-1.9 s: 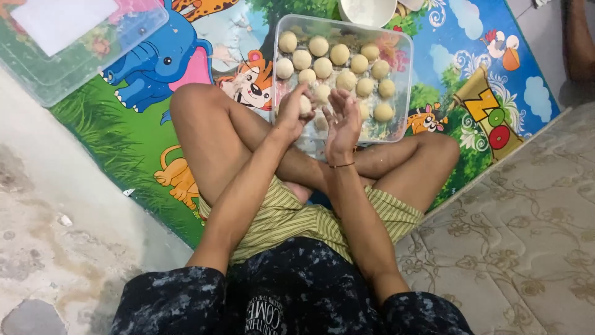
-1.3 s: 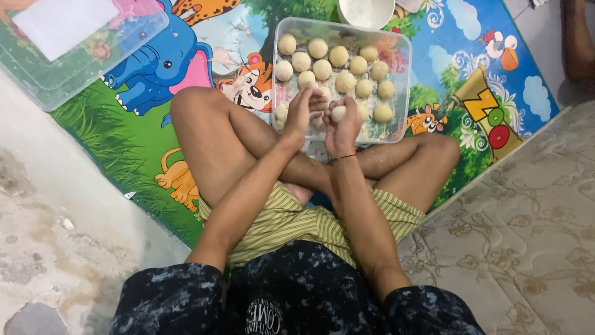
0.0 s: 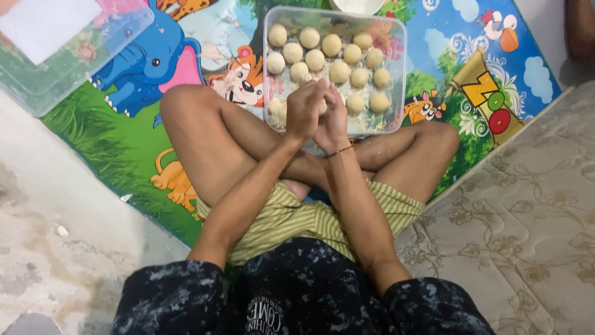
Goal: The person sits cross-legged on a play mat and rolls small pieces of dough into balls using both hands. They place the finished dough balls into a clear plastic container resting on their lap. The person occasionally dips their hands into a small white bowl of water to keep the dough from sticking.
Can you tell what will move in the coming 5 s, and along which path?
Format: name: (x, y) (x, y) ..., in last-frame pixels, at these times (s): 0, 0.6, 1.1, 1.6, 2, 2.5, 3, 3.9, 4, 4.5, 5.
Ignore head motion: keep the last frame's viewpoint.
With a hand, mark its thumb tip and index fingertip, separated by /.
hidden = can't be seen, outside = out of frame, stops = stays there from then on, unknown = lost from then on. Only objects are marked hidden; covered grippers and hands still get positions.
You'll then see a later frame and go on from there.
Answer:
smooth dough ball: (322, 106) (311, 103) (334, 108) (319, 103) (333, 112) (310, 108) (334, 105) (322, 108) (310, 103) (308, 110) (308, 108)
left hand: (316, 76)/(324, 96) (305, 68)/(312, 96) (308, 79)/(321, 89) (318, 80)/(325, 99) (302, 75)/(311, 86) (312, 77)/(316, 100) (262, 57)/(286, 64) (284, 68)/(296, 78) (297, 73)/(311, 84) (299, 83)/(315, 101) (304, 85)/(316, 97)
right hand: (332, 87)/(318, 92) (345, 86)/(333, 88) (351, 83)/(336, 103) (333, 83)/(320, 90) (343, 88)/(336, 103) (336, 90)/(319, 92) (355, 84)/(335, 97) (336, 82)/(326, 101) (348, 79)/(331, 94) (327, 92)/(320, 100) (348, 87)/(332, 95)

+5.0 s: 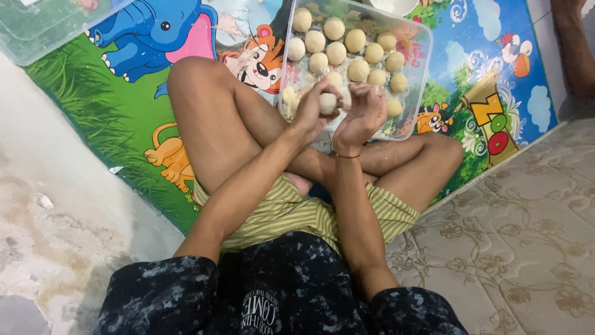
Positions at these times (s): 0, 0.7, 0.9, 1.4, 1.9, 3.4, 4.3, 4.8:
smooth dough ball: (327, 103) (347, 108) (333, 102) (353, 111) hidden (331, 85) hidden hidden
irregular lump of dough: (289, 100) (289, 100) (289, 100) (289, 100) (289, 100) (306, 49) (299, 59) (351, 100)
left hand: (327, 79)/(338, 94) (328, 76)/(345, 92) (335, 75)/(341, 98) (346, 85)/(347, 92) (349, 76)/(348, 92) (306, 45)/(305, 37) (303, 42)/(300, 39) (352, 116)/(355, 93)
right hand: (379, 90)/(359, 96) (374, 91)/(353, 103) (371, 87)/(354, 93) (373, 89)/(359, 105) (362, 86)/(347, 87) (321, 89)/(335, 77) (342, 102)/(343, 95) (352, 97)/(355, 85)

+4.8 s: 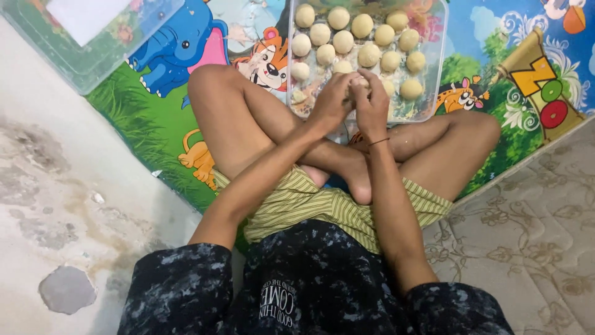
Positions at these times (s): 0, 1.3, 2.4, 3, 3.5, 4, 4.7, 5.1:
irregular lump of dough: (358, 84) (362, 91) (366, 91) (370, 93) (367, 92) (361, 89) (337, 60) (366, 92)
left hand: (360, 100)/(361, 75) (356, 106)/(359, 73) (374, 98)/(357, 107) (375, 102)/(364, 92) (372, 75)/(377, 68) (377, 85)/(375, 88) (316, 41)/(340, 46) (354, 76)/(372, 68)
right hand: (355, 79)/(360, 67) (360, 85)/(359, 79) (383, 75)/(381, 76) (397, 71)/(395, 70) (381, 74)/(361, 69) (414, 82)/(367, 54) (379, 69)/(359, 64) (379, 66)/(362, 61)

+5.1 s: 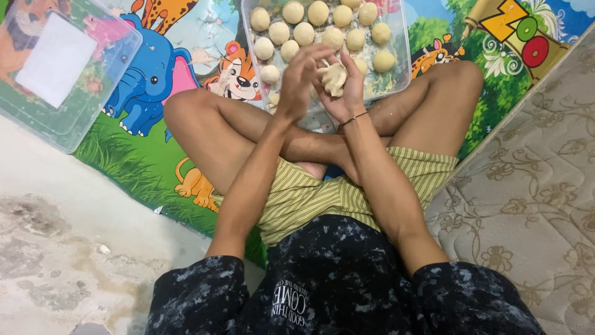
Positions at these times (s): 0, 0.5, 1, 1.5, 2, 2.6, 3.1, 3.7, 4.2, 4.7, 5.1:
irregular lump of dough: (334, 78) (334, 83) (361, 72) (353, 71) (335, 82) (333, 79) (344, 86) (336, 100) (310, 64) (286, 68) (268, 65)
small dough scrap: (273, 97) (280, 84) (288, 68) (297, 49) (328, 63) hidden hidden hidden hidden hidden hidden
left hand: (313, 66)/(333, 53) (287, 77)/(295, 74) (280, 93)/(284, 99) (306, 58)/(302, 47) (332, 73)/(336, 62) (344, 79)/(317, 41) (319, 67)/(316, 55) (318, 68)/(317, 62) (301, 46)/(313, 54) (292, 51)/(289, 44) (256, 36)/(268, 54)
right hand: (341, 49)/(323, 49) (334, 71)/(327, 50) (377, 58)/(364, 45) (368, 53)/(354, 48) (335, 54)/(328, 56) (337, 55)/(330, 77) (371, 43)/(356, 70) (355, 53)/(353, 80) (319, 61)/(312, 49) (287, 84)/(285, 67) (275, 97)/(267, 74)

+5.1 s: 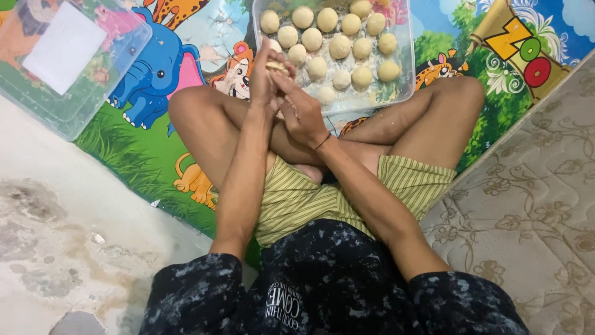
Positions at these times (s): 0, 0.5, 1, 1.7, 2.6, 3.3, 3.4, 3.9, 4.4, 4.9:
irregular lump of dough: (276, 68) (269, 68) (300, 62) (340, 89) (348, 85) (313, 61) (307, 61) (274, 70) (283, 76) (305, 60)
left hand: (267, 39)/(277, 57) (252, 27)/(263, 63) (279, 48)/(307, 33) (294, 47)/(308, 52) (325, 70)/(323, 78) (327, 67)/(308, 43) (325, 61)/(308, 43) (261, 35)/(277, 55) (280, 45)/(279, 67) (285, 49)/(309, 49)
right hand: (281, 100)/(275, 76) (311, 79)/(306, 76) (338, 57)/(317, 62) (336, 63)/(337, 62) (355, 59)/(351, 79) (354, 55)/(321, 50) (351, 56)/(314, 53) (338, 62)/(324, 61) (324, 67)/(318, 65) (340, 59)/(320, 61)

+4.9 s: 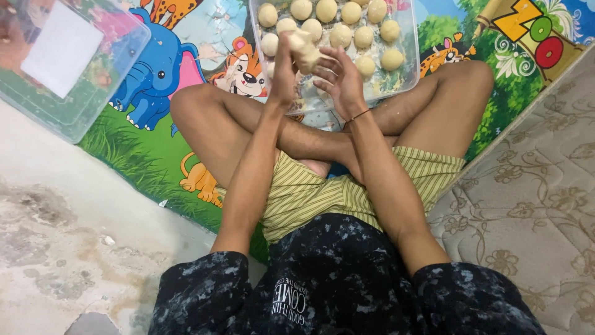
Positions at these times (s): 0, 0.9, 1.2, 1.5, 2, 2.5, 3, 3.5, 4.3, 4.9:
irregular lump of dough: (303, 50) (337, 68) (335, 72) (341, 81) (345, 85) (343, 87) (334, 60) (304, 46) (284, 53) (294, 51)
left hand: (282, 40)/(307, 39) (312, 49)/(315, 54) (293, 42)/(305, 47) (312, 51)/(321, 56) (318, 55)/(324, 64) (322, 57)/(325, 64) (335, 74)/(329, 49) (318, 51)/(307, 36) (264, 26)/(290, 24) (262, 30)/(302, 35)
right hand: (339, 48)/(319, 51) (348, 48)/(328, 50) (333, 65)/(332, 44) (338, 55)/(336, 52) (345, 46)/(348, 76) (343, 51)/(350, 76) (361, 45)/(333, 34) (369, 43)/(330, 33) (356, 45)/(341, 47) (346, 47)/(330, 48)

